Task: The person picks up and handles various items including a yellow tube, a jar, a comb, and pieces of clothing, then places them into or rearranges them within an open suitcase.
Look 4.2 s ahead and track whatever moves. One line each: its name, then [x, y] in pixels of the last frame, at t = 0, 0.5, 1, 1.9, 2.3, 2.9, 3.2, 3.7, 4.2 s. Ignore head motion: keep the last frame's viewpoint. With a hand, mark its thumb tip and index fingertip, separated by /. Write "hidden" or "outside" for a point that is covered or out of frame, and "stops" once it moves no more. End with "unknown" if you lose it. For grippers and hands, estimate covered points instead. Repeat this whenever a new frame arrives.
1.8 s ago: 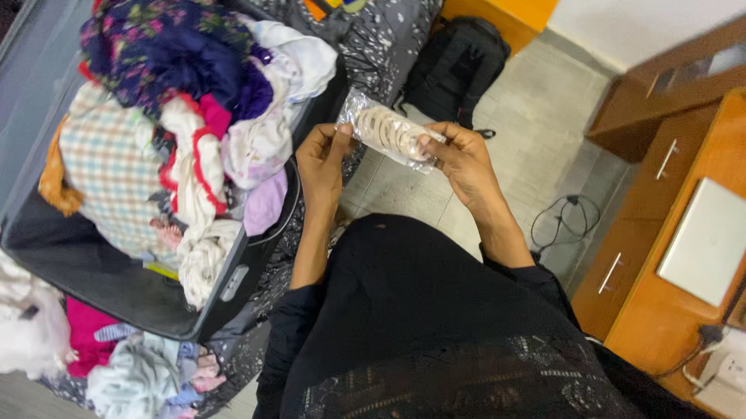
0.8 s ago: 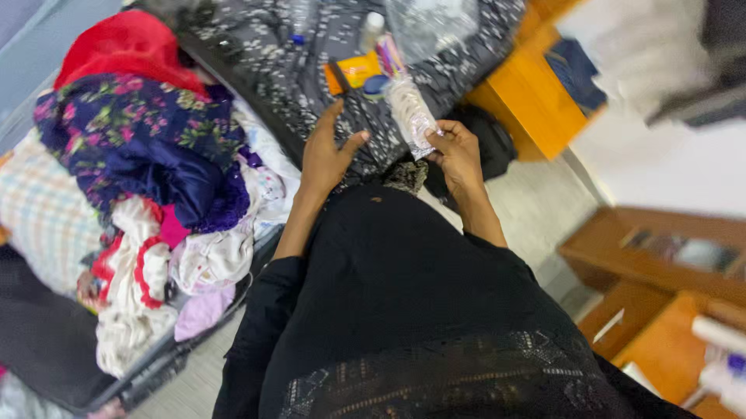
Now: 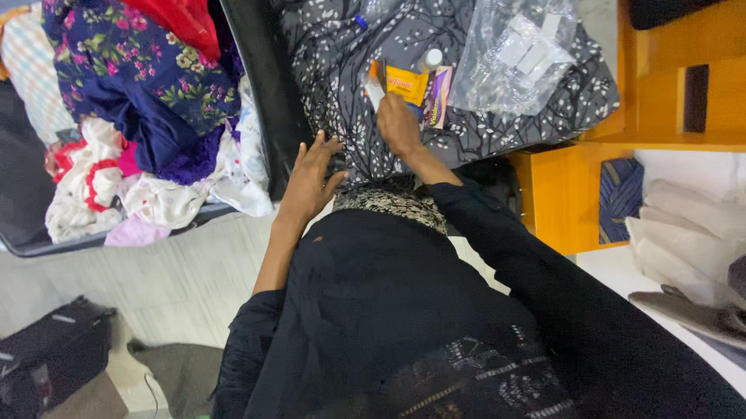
clear plastic packet of pale rings: [374, 93] [375, 112] [349, 162] stops
yellow and white tube: [26, 185] [26, 185] [26, 185] [26, 185] [26, 185] [26, 185] [41, 171] outside outside
left hand: [346, 175]/[340, 145] [356, 180]/[351, 149] [284, 244]/[264, 218] [50, 383]/[13, 376] outside outside outside outside outside
right hand: [381, 112]/[384, 111] [388, 151]/[379, 140] [345, 156]/[348, 150] [50, 311]/[51, 306] outside [7, 189]/[17, 173] [41, 182]/[49, 180] outside outside

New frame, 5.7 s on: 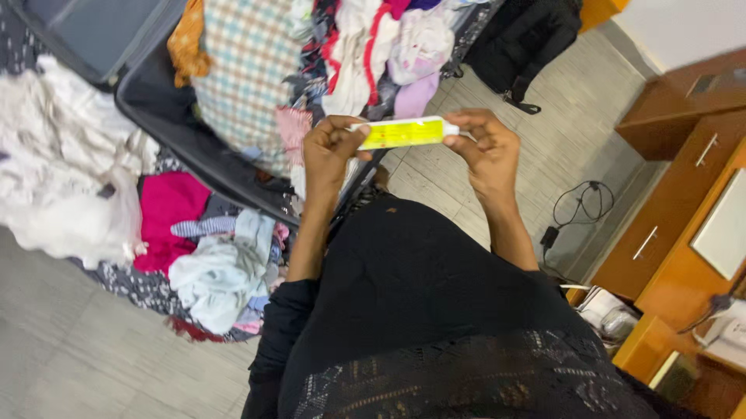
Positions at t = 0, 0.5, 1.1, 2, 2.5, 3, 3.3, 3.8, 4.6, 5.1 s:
yellow and white tube: [403, 133] [537, 100] [656, 51] outside outside outside outside stops
left hand: [365, 129]/[363, 123] [518, 90]/[512, 83] [659, 22]/[654, 18] outside outside outside outside outside [579, 235]/[554, 247] [484, 255]/[457, 268]
right hand: [443, 143]/[448, 124] [609, 94]/[609, 81] [737, 39]/[731, 33] outside outside outside outside outside [561, 110]/[549, 114] [436, 128]/[428, 130]

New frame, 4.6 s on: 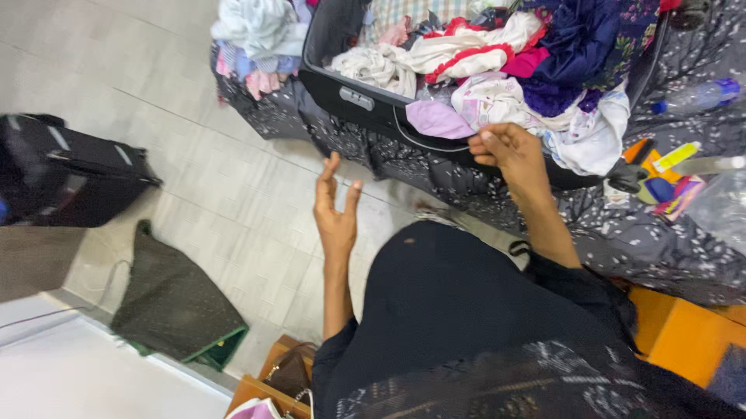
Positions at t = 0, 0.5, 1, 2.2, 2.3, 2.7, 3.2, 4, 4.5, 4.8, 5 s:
small jar with black lid: hidden hidden hidden hidden hidden outside outside outside outside [420, 8] [451, 65]
left hand: [360, 182]/[339, 157] [309, 80]/[288, 55] outside outside outside outside outside outside outside [390, 16]/outside [424, 65]/[470, 24]
right hand: [487, 130]/[480, 132] [426, 21]/[422, 19] outside outside outside outside outside outside outside [442, 41]/[441, 40] [478, 88]/[465, 83]

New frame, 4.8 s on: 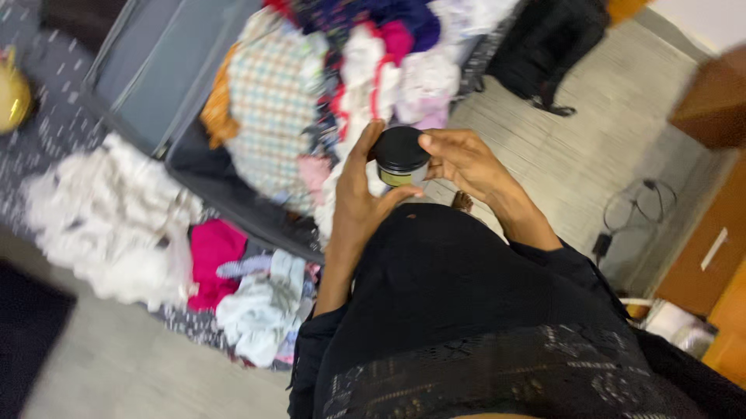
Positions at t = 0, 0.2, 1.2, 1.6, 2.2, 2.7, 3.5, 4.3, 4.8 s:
small jar with black lid: [401, 157] [459, 140] [642, 3] outside outside outside outside outside outside
left hand: [423, 192]/[368, 122] [460, 166]/[453, 114] [659, 16]/outside outside outside outside outside outside outside
right hand: [431, 142]/[411, 141] [486, 117]/[464, 127] [661, 1]/outside outside outside outside outside outside outside

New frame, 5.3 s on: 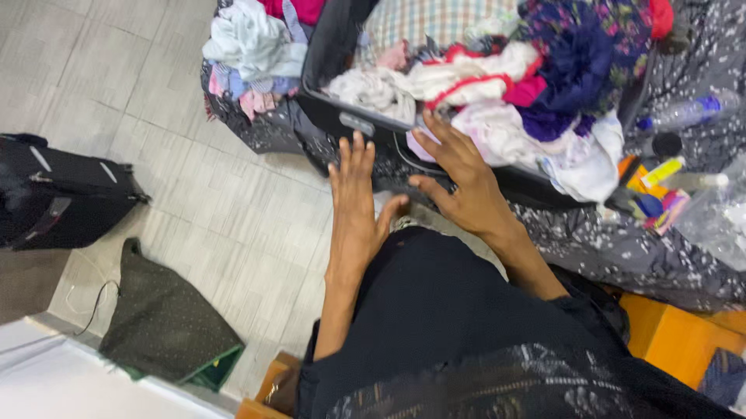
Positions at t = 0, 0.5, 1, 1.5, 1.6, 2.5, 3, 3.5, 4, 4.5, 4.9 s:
black wide-tooth comb: hidden hidden hidden hidden hidden [373, 46] outside [397, 1] [366, 31] [405, 129] [463, 197]
left hand: [405, 201]/[369, 148] [334, 103]/[303, 41] [325, 48]/outside [324, 32]/outside [322, 35]/outside [316, 17]/outside outside outside [272, 3]/outside [334, 95]/[341, 71] [406, 144]/[416, 123]
right hand: [413, 186]/[417, 135] [348, 63]/[353, 13] [334, 10]/outside [345, 61]/[351, 56] [343, 55]/[348, 53] [402, 39]/[399, 38] outside [436, 20]/[434, 16] [419, 53]/[427, 36] [497, 170]/[474, 159] [537, 251]/[521, 234]

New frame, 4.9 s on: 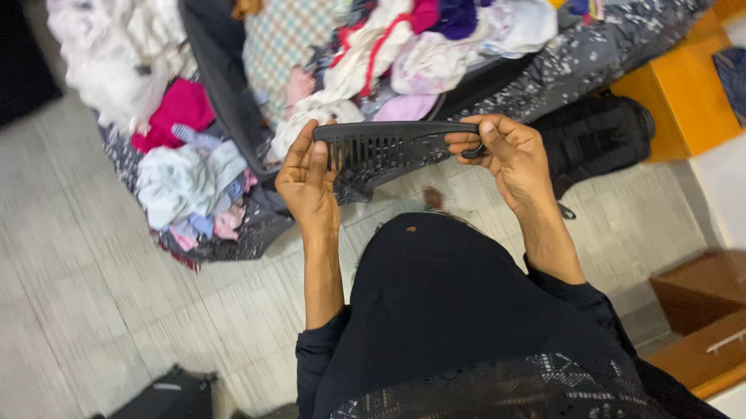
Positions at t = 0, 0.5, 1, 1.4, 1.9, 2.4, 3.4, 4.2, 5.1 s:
black wide-tooth comb: [399, 137] [599, 117] [683, 80] [716, 17] outside outside outside outside outside
thin black tail comb: hidden [541, 15] [541, 15] [541, 15] [541, 15] [552, 5] outside outside [530, 21]
left hand: [321, 143]/[313, 121] [541, 83]/[534, 62] [639, 43]/[634, 28] outside outside outside outside outside [544, 47]/[531, 35]
right hand: [485, 120]/[464, 120] [666, 130]/[645, 123] [714, 103]/[702, 94] outside/[735, 40] outside outside outside outside [626, 11]/[620, 11]

